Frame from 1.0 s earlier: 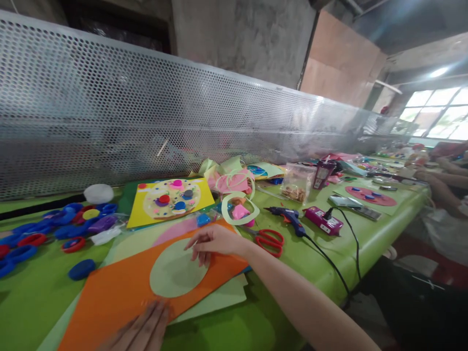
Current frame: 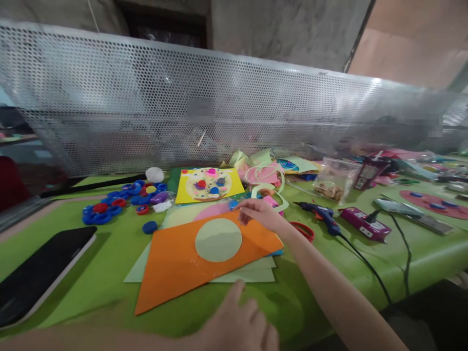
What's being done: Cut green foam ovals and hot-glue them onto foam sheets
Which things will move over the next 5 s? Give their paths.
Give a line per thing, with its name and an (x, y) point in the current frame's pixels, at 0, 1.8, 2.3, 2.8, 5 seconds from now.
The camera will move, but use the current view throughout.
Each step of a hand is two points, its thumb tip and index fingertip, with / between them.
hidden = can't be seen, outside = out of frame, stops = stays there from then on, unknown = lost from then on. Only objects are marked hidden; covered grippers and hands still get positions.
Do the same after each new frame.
orange sheet with small green oval: (205, 252) (203, 260) (205, 259) (209, 257) (218, 237)
right hand: (239, 208)/(235, 211) (237, 224)/(229, 216) (238, 224)/(232, 221) (243, 219)/(233, 218) (207, 261)/(203, 253)

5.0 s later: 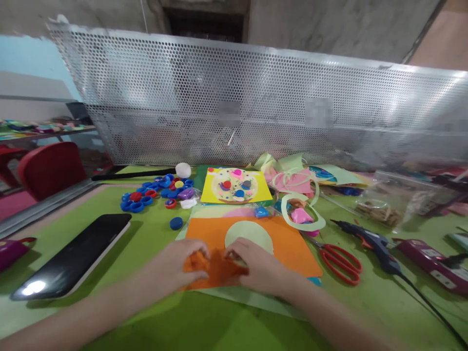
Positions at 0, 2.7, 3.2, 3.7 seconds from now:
orange sheet with small green oval: (247, 249) hidden (347, 178) (347, 178)
left hand: (205, 273)/(210, 263) (262, 282)/(268, 279) (257, 260)/(267, 238) (233, 240)/(270, 222)

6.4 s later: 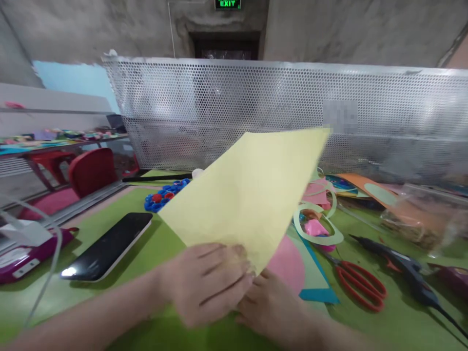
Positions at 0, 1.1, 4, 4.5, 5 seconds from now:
pale yellow sheet: hidden (229, 219) (250, 284) stops
large light green oval: hidden (308, 226) (254, 218) (227, 194) (224, 196)
dark blue hot glue gun: (399, 265) (399, 265) (352, 261) (307, 297) (263, 258)
right hand: (232, 325)/(223, 298) (351, 185)/(346, 187) (331, 267)/(333, 278) (300, 312)/(302, 319) (256, 267)/(263, 267)

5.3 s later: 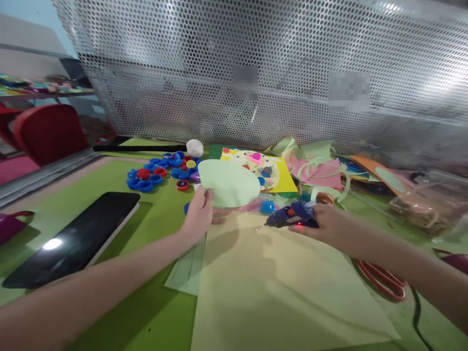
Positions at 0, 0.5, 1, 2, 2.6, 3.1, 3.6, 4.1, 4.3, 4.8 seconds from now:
dark blue hot glue gun: (292, 215) (303, 225) (278, 238) (291, 283) (276, 227) (305, 217) (335, 235) (348, 287) (329, 321) (387, 283)
right hand: (291, 226)/(298, 229) (297, 235)/(310, 246) (275, 244)/(287, 252) (291, 294)/(307, 297) (276, 235)/(285, 243) (300, 223)/(309, 234) (327, 242)/(346, 257) (340, 301)/(342, 308) (325, 332)/(332, 330) (375, 291)/(384, 303)

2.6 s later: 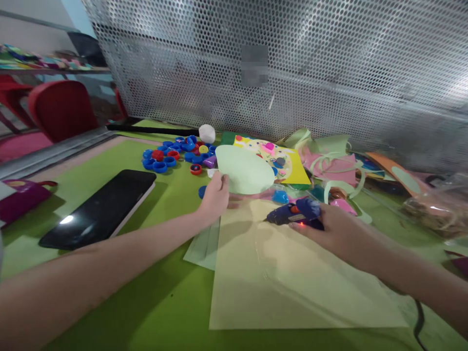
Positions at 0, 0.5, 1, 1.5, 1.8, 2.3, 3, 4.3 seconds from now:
large light green oval: (245, 170) (245, 169) (245, 169) (244, 170) (245, 170) (246, 170) (245, 170) (268, 169)
dark blue hot glue gun: (296, 213) (321, 204) (348, 222) (357, 266) (338, 294) (397, 268) (340, 217) (321, 235)
left hand: (229, 177)/(230, 179) (229, 177)/(231, 177) (229, 177)/(231, 176) (228, 176)/(229, 178) (229, 176)/(229, 179) (230, 177)/(230, 180) (229, 177)/(231, 178) (238, 196)/(240, 189)
right hand: (292, 221)/(298, 230) (315, 213)/(322, 224) (341, 232)/(359, 248) (356, 285)/(356, 292) (340, 311)/(345, 310) (390, 280)/(396, 292) (335, 227)/(356, 242) (324, 251)/(344, 264)

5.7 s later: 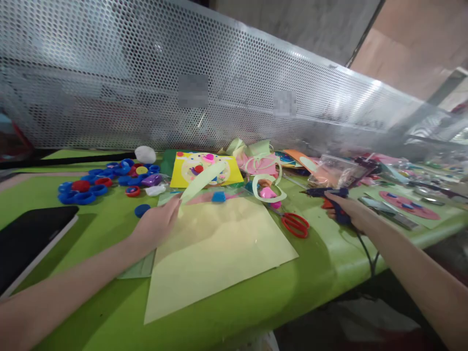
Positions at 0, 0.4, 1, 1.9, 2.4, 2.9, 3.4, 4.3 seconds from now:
large light green oval: (203, 179) (196, 171) (202, 180) (231, 236) (229, 237) (226, 240) stops
small packet of blue clay: (218, 197) (218, 197) (248, 176) (263, 170) stops
left hand: (178, 206)/(182, 202) (171, 202)/(176, 196) (170, 211)/(190, 197) (179, 261)/(210, 244) (174, 264)/(205, 246) (174, 260)/(200, 243) (193, 257)/(201, 216) (225, 254)/(221, 209)

